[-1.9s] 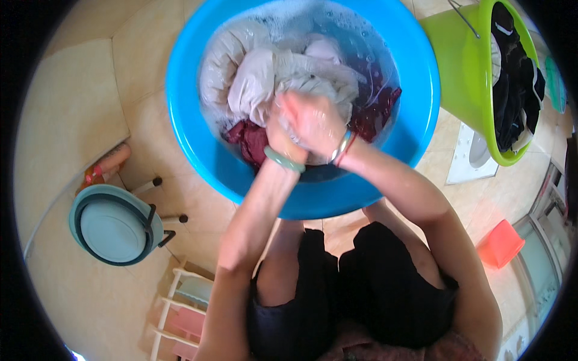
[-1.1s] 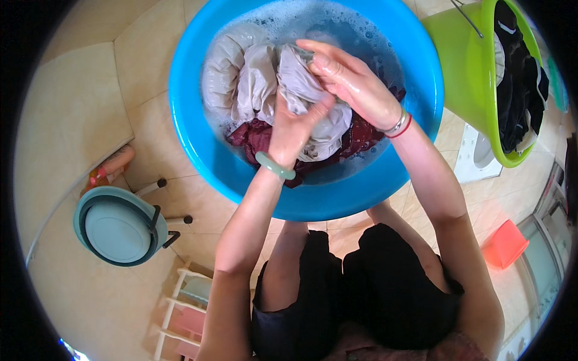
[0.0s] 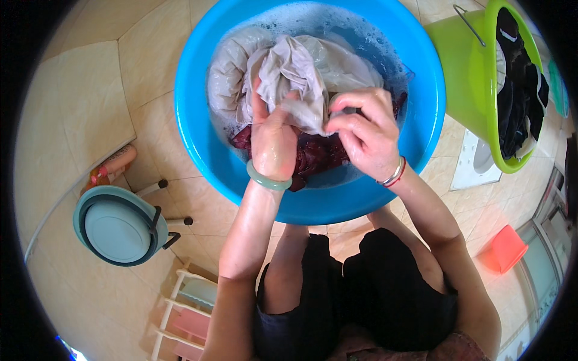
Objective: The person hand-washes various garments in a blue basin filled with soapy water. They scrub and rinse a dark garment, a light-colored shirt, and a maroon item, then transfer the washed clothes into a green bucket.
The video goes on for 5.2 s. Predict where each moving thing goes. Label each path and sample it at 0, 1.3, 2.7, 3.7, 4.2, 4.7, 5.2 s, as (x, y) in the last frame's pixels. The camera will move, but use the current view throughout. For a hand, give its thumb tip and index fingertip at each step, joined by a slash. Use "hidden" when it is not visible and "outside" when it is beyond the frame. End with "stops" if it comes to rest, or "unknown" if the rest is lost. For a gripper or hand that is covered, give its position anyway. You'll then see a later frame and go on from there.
light gray garment: (287, 79) (287, 87) (291, 82) (293, 80) (294, 80) (298, 87) (295, 81)
left hand: (287, 94)/(274, 67) (252, 89)/(255, 89) (305, 102)/(311, 98) (300, 101)/(316, 99) (306, 103)/(320, 101) (272, 95)/(303, 96) (246, 57)/(256, 52)
right hand: (346, 122)/(339, 126) (315, 98)/(310, 81) (300, 90)/(304, 90) (310, 85)/(317, 89) (313, 83)/(320, 91) (340, 63)/(333, 65) (343, 137)/(348, 124)

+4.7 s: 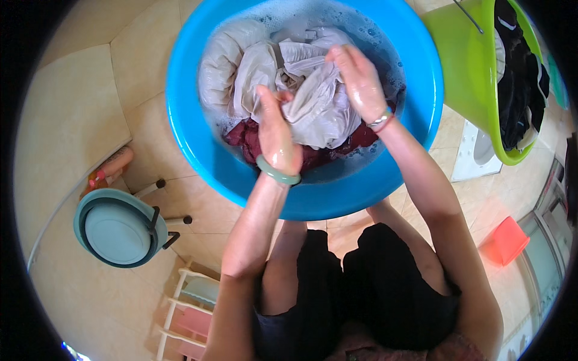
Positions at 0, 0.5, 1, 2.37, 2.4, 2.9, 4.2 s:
light gray garment: (291, 81) (286, 74) (289, 71) (281, 60) (282, 60) (282, 71) (287, 69)
left hand: (265, 90)/(296, 90) (235, 52)/(245, 47) (226, 90)/(216, 79) (309, 84)/(328, 80) (305, 80)/(331, 77) (290, 85)/(308, 76) (301, 95)/(308, 85)
right hand: (334, 55)/(326, 58) (339, 131)/(344, 117) (365, 85)/(347, 76) (331, 90)/(329, 78) (322, 106)/(319, 95) (313, 79)/(317, 80) (331, 88)/(330, 68)

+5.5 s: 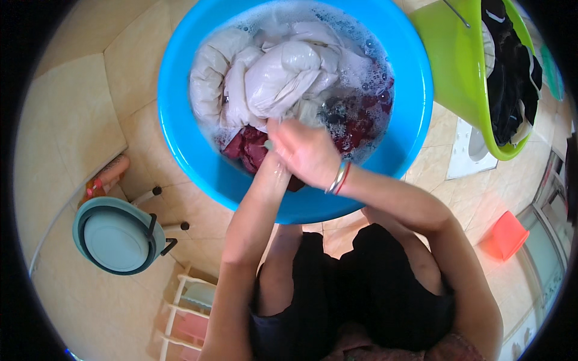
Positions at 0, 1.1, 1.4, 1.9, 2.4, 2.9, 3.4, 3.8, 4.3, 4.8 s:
light gray garment: (275, 77) (285, 72) (282, 76) (281, 82) (287, 85) (289, 82) (301, 95) (334, 84) (373, 105) (283, 80)
left hand: (289, 101)/(301, 95) (285, 93)/(307, 90) (289, 98)/(304, 95) (319, 130)/(299, 109) (278, 74)/(288, 68) (273, 106)/(295, 92) (286, 86)/(295, 85) (341, 138)/(275, 97) (302, 89)/(296, 52) (279, 83)/(251, 70)
right hand: (281, 130)/(287, 126) (268, 132)/(280, 132) (298, 105)/(305, 106) (335, 71)/(340, 52) (314, 67)/(312, 50) (255, 166)/(263, 150) (343, 57)/(341, 62) (420, 53)/(390, 39) (463, 116)/(439, 99) (375, 92)/(383, 60)

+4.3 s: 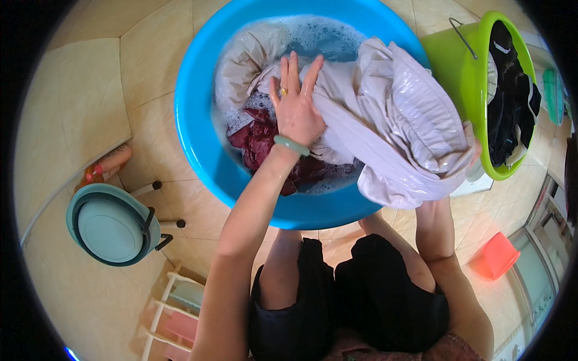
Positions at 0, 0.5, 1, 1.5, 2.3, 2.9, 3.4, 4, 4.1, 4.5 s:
light gray garment: (379, 122) (299, 92) (367, 118) (379, 104) (400, 127) (367, 92) (320, 130) (347, 147) (348, 154) (347, 166)
left hand: (311, 101)/(309, 65) (297, 95)/(273, 80) (367, 160)/(368, 122) (320, 106)/(312, 85) (460, 250)/(458, 180) (305, 107)/(292, 91) (286, 131)/(314, 110) (312, 128)/(342, 123) (327, 127)/(352, 126) (339, 142)/(348, 129)
right hand: (461, 136)/(440, 120) (381, 110)/(391, 80) (403, 140)/(396, 94) (460, 134)/(444, 105) (397, 138)/(414, 98) (433, 99)/(417, 79) (323, 196)/(317, 163) (399, 108)/(366, 93) (403, 100)/(357, 82) (342, 121)/(350, 103)

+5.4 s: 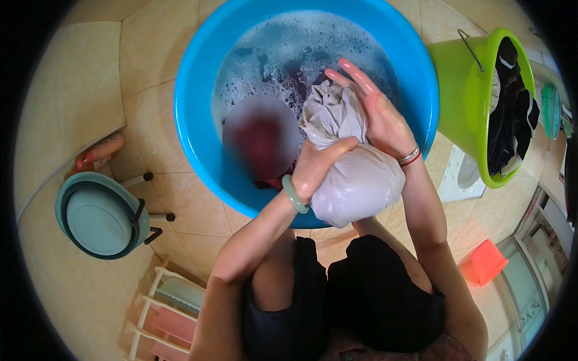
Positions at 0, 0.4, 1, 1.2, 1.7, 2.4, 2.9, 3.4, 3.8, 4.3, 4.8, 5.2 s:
light gray garment: (348, 158) (358, 182) (351, 175) (347, 168) (355, 173) (363, 196) (350, 172) (312, 117) (327, 105) (385, 181) (381, 190) (364, 193)
left hand: (356, 140)/(354, 130) (352, 162)/(366, 155) (370, 173)/(362, 149) (364, 161)/(355, 138) (377, 163)/(372, 142) (386, 179)/(385, 158) (361, 159)/(354, 137) (301, 84)/(320, 84) (331, 104)/(330, 91) (390, 190)/(397, 152) (397, 217)/(406, 214) (378, 212)/(389, 210)
right hand: (384, 87)/(343, 63) (404, 134)/(358, 107) (326, 124)/(326, 118) (320, 105)/(327, 110) (363, 66)/(327, 82) (358, 117)/(341, 107) (327, 92)/(326, 113) (337, 185)/(343, 112) (402, 119)/(365, 95) (377, 142)/(348, 133) (330, 132)/(321, 143) (289, 127)/(300, 144)

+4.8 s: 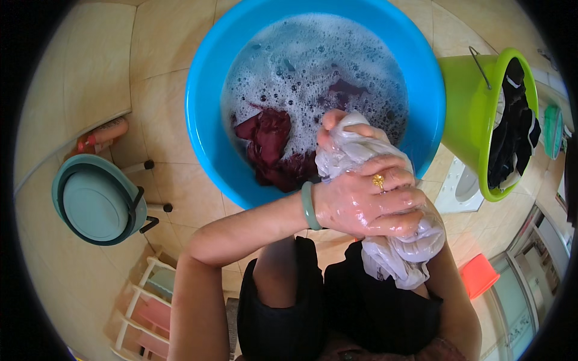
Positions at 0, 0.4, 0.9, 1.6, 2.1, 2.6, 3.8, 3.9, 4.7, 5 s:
light gray garment: (384, 194) (364, 196) (354, 204) (455, 119) (521, 145) (503, 99) (509, 119) stops
maroon garment: (275, 146) (275, 146) (275, 146) (275, 146) (275, 146) (275, 146) (292, 144) (291, 142) (325, 130) (322, 129)
left hand: (398, 221)/(407, 218) (379, 216)/(391, 214) (346, 197)/(357, 188) (462, 164)/(448, 86) (513, 161)/(530, 94) (470, 106)/(488, 77) (286, 118)/(278, 114) (283, 114)/(276, 110) (281, 112)/(287, 112) (303, 165)/(294, 160)
right hand: (340, 135)/(330, 145) (300, 127)/(310, 144) (297, 119)/(283, 132) (456, 160)/(457, 123) (526, 167)/(544, 156) (471, 117)/(494, 98) (332, 128)/(332, 121) (332, 125)/(333, 116) (385, 126)/(377, 124) (369, 133)/(367, 142)

